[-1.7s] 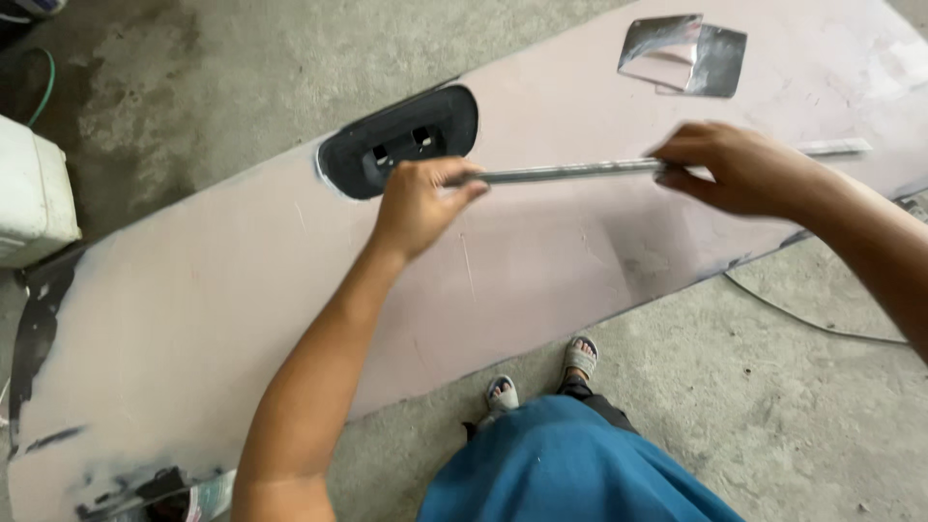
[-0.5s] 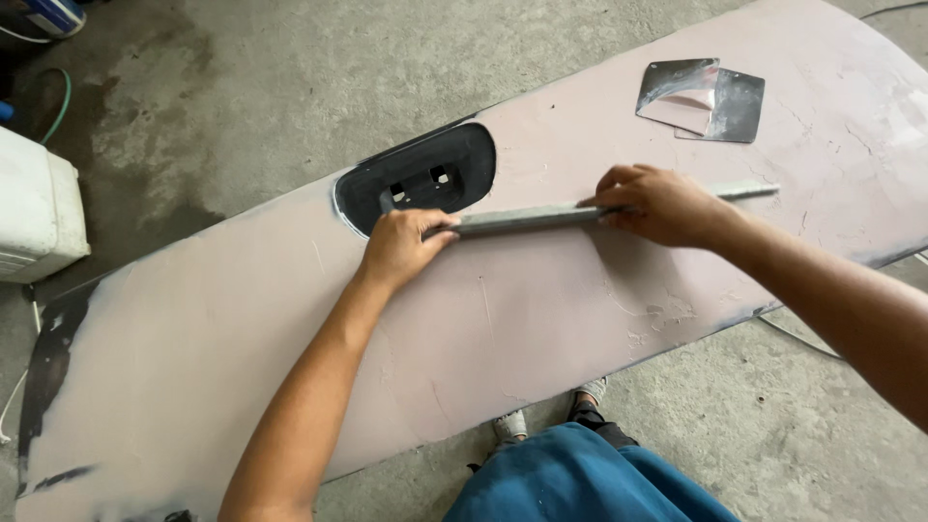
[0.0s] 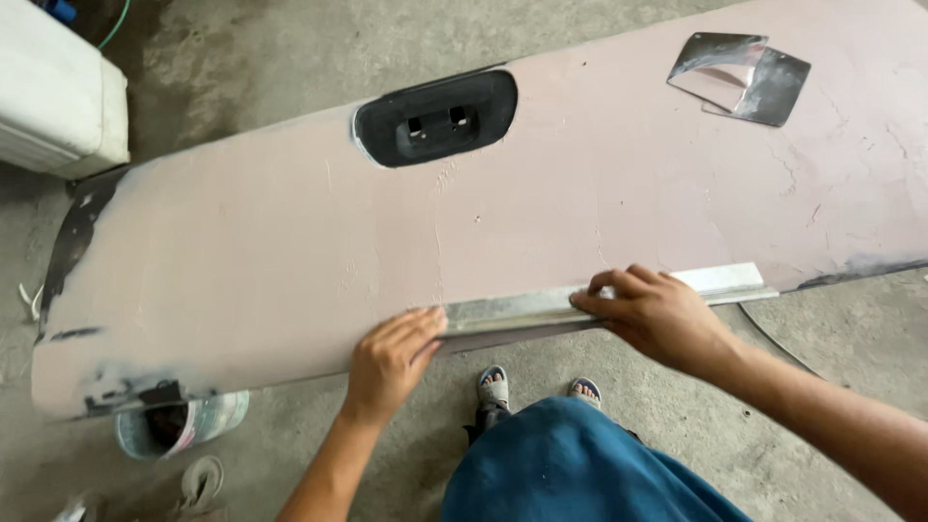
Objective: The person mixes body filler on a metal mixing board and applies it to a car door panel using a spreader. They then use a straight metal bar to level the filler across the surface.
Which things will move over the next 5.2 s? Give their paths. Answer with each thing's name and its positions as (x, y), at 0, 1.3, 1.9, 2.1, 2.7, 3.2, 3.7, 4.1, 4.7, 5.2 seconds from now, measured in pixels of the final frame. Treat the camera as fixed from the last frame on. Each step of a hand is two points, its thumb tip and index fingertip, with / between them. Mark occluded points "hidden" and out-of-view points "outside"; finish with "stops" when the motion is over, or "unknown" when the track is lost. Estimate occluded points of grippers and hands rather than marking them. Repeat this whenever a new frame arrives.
long straight metal bar: (594, 302) (594, 155) (498, 280) (509, 349) (662, 213) (723, 118) (663, 175) (651, 259) (692, 342) (524, 145)
left hand: (438, 338)/(444, 323) (459, 118)/(463, 107) (355, 303)/(356, 287) (372, 389)/(372, 372) (488, 208)/(484, 194) (565, 87)/(564, 75) (508, 165)/(506, 152) (495, 306)/(494, 292) (509, 393)/(503, 376) (395, 180)/(387, 170)
right hand: (601, 328)/(573, 298) (588, 162)/(578, 143) (501, 303)/(476, 276) (521, 368)/(491, 345) (664, 231)/(643, 213) (704, 130)/(703, 114) (663, 184)/(641, 168) (656, 276)/(618, 255) (682, 361)/(639, 337) (536, 149)/(522, 141)

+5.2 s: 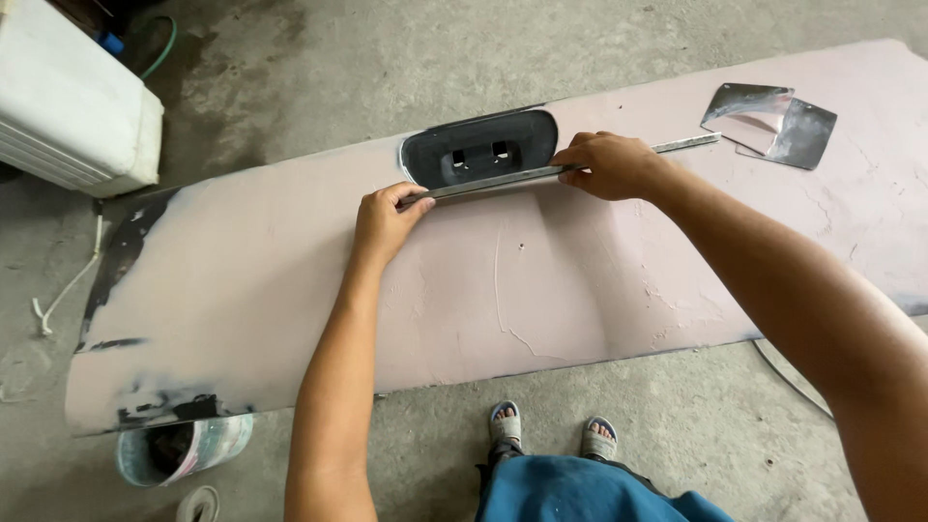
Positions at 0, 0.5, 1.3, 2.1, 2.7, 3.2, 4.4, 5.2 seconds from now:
long straight metal bar: (558, 171) (569, 235) (598, 255) (556, 210) (543, 175) (580, 319) outside outside
left hand: (434, 201)/(426, 191) (437, 267)/(431, 253) (438, 282)/(431, 265) (428, 235)/(422, 225) (426, 201)/(420, 193) (442, 353)/(438, 337) (567, 291)/(543, 239) (708, 175)/(705, 164)
right hand: (569, 175)/(554, 168) (576, 244)/(562, 229) (625, 268)/(611, 254) (588, 214)/(574, 204) (579, 181)/(569, 173) (607, 326)/(582, 305) outside outside

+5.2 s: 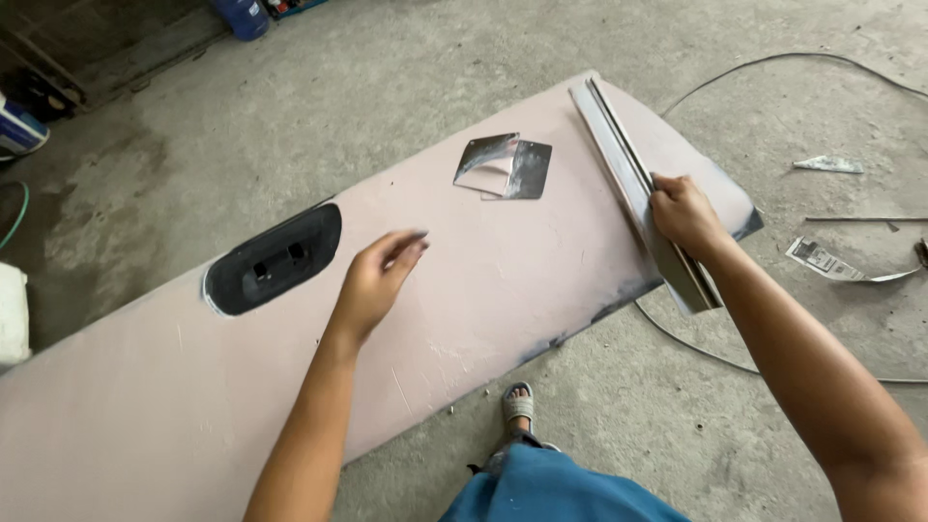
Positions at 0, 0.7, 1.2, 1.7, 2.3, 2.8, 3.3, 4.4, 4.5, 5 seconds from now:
long straight metal bar: (645, 196) (631, 198) (626, 205) (292, 235) (613, 202) (604, 176) (321, 239) (110, 387) stops
metal mixing board with filler: (487, 164) (492, 172) (490, 160) (344, 292) hidden hidden outside outside outside outside
dark metal spreader: (528, 170) (528, 170) (536, 169) (425, 235) hidden hidden outside outside outside outside
left hand: (415, 250)/(421, 237) (482, 159)/(487, 135) (482, 139)/(493, 124) (299, 272)/(320, 247) outside/(198, 503) outside outside outside outside outside
right hand: (659, 193)/(650, 178) (644, 197)/(645, 183) (539, 150)/(549, 123) (405, 208)/(406, 216) (645, 204)/(664, 188) (671, 229)/(686, 230) (390, 355)/(391, 336) unknown

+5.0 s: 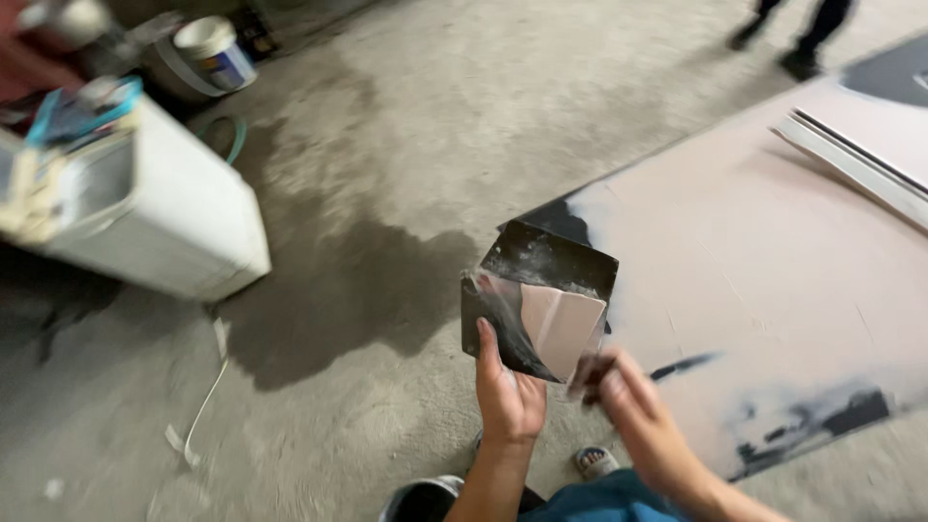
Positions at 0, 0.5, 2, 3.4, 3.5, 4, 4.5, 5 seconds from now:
metal mixing board with filler: (531, 325) (458, 297) (667, 159) (888, 45) (886, 48) (867, 65) (853, 76) (728, 140)
dark metal spreader: (558, 265) (507, 295) (567, 157) (588, 314) (653, 316) (706, 283) (615, 180) (645, 121)
left hand: (478, 327)/(500, 297) (425, 279)/(445, 269) (680, 134)/(664, 161) outside outside/(923, 60) (919, 30)/(904, 77) (901, 48)/(888, 89) (755, 129)/(732, 149)
right hand: (608, 378)/(588, 361) (495, 286)/(497, 291) (544, 167)/(565, 128) (593, 298)/(594, 336) (628, 299)/(642, 327) (680, 264)/(700, 283) (593, 167)/(633, 182) (610, 115)/(670, 112)

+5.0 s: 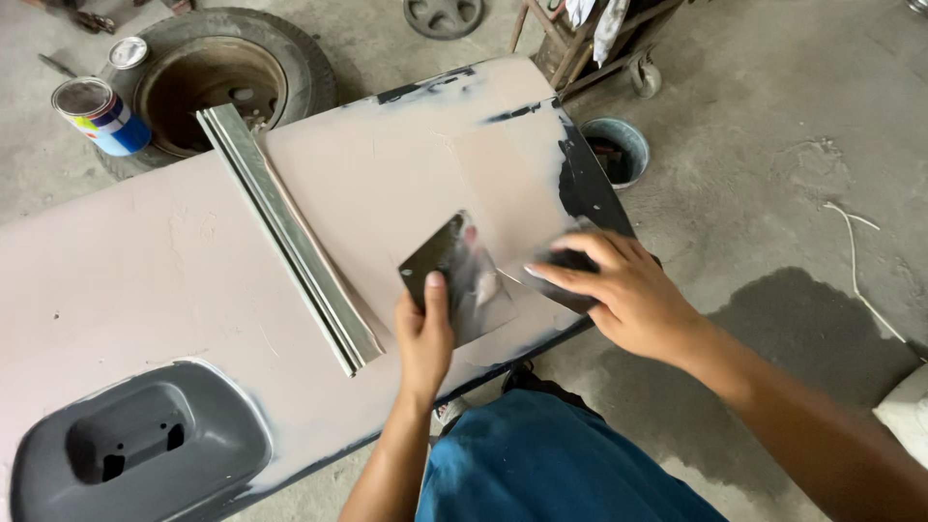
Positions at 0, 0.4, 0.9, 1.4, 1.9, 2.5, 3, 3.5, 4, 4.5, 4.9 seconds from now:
metal mixing board with filler: (455, 278) (344, 257) (303, 294) (320, 294) (336, 294) (497, 260) (551, 254) (520, 218) (423, 245) (452, 235) (428, 254)
dark metal spreader: (563, 276) (507, 243) (525, 311) (575, 222) (537, 133) (643, 292) (625, 277) (605, 252) (559, 102) (642, 277) (663, 275)
left hand: (432, 279)/(448, 277) (313, 280)/(326, 256) (265, 320)/(279, 301) (281, 316)/(291, 297) (299, 315)/(307, 296) (459, 253)/(471, 236) (518, 242)/(539, 236) (498, 210)/(519, 207) (390, 247)/(396, 229) (419, 237)/(431, 220) (394, 257)/(397, 239)
right hand: (599, 302)/(537, 278) (537, 256)/(491, 247) (540, 326)/(495, 311) (604, 242)/(557, 230) (568, 142)/(530, 145) (651, 321)/(618, 288) (649, 305)/(601, 283) (623, 258)/(573, 268) (585, 112)/(550, 109) (661, 297)/(612, 287) (681, 293)/(630, 268)

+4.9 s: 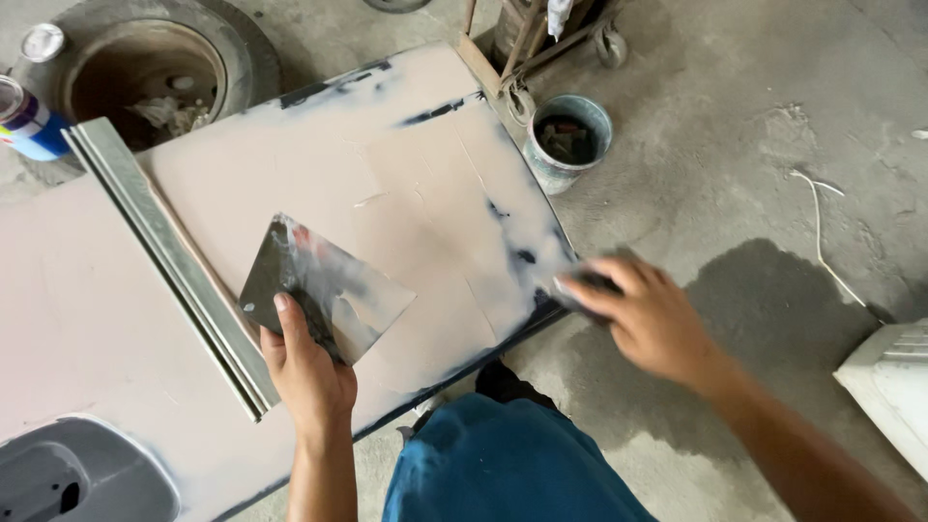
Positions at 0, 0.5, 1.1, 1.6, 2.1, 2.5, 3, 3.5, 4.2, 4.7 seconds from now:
metal mixing board with filler: (325, 290) (274, 346) (317, 299) (513, 360) (544, 393) (407, 457) (337, 491) (131, 482) outside outside
dark metal spreader: (592, 290) (450, 111) (560, 324) (572, 428) (611, 371) (576, 435) (475, 398) (327, 435) (203, 516) (290, 470)
left hand: (280, 299)/(289, 276) (227, 365)/(241, 338) (275, 311)/(287, 288) (480, 350)/(507, 335) (510, 391)/(524, 369) (368, 476)/(377, 430) (271, 517)/(287, 478) (74, 499)/(94, 476) outside outside
right hand: (611, 307)/(557, 285) (473, 123)/(437, 123) (576, 346)/(526, 331) (590, 453)/(549, 432) (645, 392)/(583, 390) (583, 454)/(545, 447) (492, 413)/(460, 376) (320, 421)/(304, 393) (239, 521)/(219, 498) (300, 473)/(285, 421)

